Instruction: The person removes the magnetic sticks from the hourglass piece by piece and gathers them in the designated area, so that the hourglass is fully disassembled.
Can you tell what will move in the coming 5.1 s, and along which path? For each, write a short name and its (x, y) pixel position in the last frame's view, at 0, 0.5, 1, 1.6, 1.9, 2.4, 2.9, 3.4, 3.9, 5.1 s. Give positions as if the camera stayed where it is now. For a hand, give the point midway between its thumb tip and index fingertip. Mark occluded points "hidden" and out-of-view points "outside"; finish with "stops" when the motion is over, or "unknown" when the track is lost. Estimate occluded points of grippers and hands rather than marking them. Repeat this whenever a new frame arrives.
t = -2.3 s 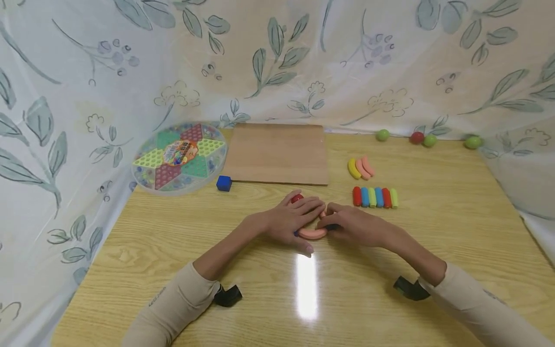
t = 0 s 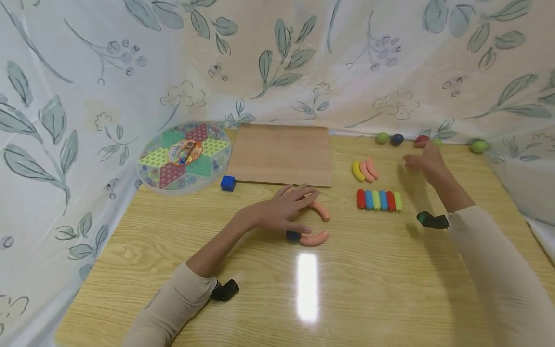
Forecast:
dark blue magnetic ball: (396, 140) (396, 140) (396, 140) (396, 140) (402, 153) (409, 171) (414, 184) (408, 158) (412, 141) (416, 147)
curved pink magnetic stick: (320, 210) (320, 210) (322, 210) (339, 198) (385, 160) (377, 165) stops
right hand: (414, 152) (366, 184) (323, 215) (347, 197) (392, 163) (386, 164) (421, 181) (410, 161) (413, 153) (417, 150)

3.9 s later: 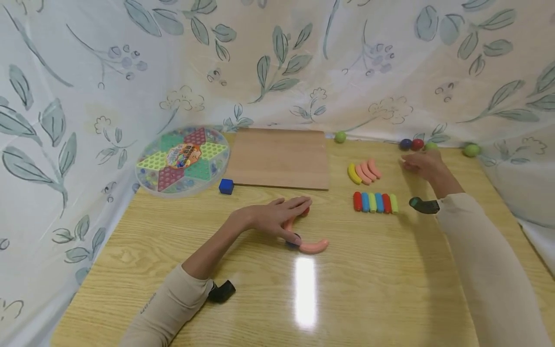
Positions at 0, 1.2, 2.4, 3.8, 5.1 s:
curved pink magnetic stick: (314, 248) (314, 248) (314, 248) (363, 182) (378, 167)

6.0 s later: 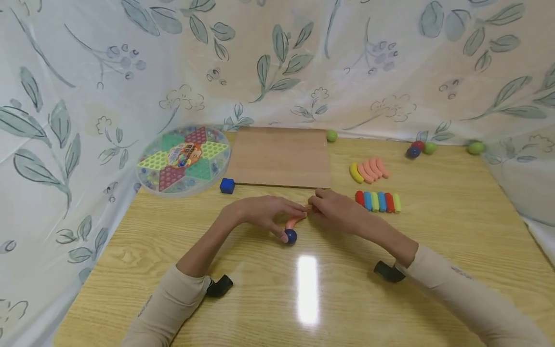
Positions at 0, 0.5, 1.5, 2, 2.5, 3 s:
red magnetic ball: (312, 207) (368, 142) (387, 142) (397, 142) stops
curved pink magnetic stick: (294, 221) (294, 221) (294, 221) (304, 219) (308, 217) (399, 165)
dark blue magnetic ball: (290, 236) (290, 236) (290, 236) (293, 232) (292, 231) (323, 183)
left hand: (300, 228) (300, 227) (299, 224) (294, 233) (298, 239) (325, 192)
right hand: (315, 210) (366, 145) (379, 140) (309, 217) (322, 215) (405, 163)

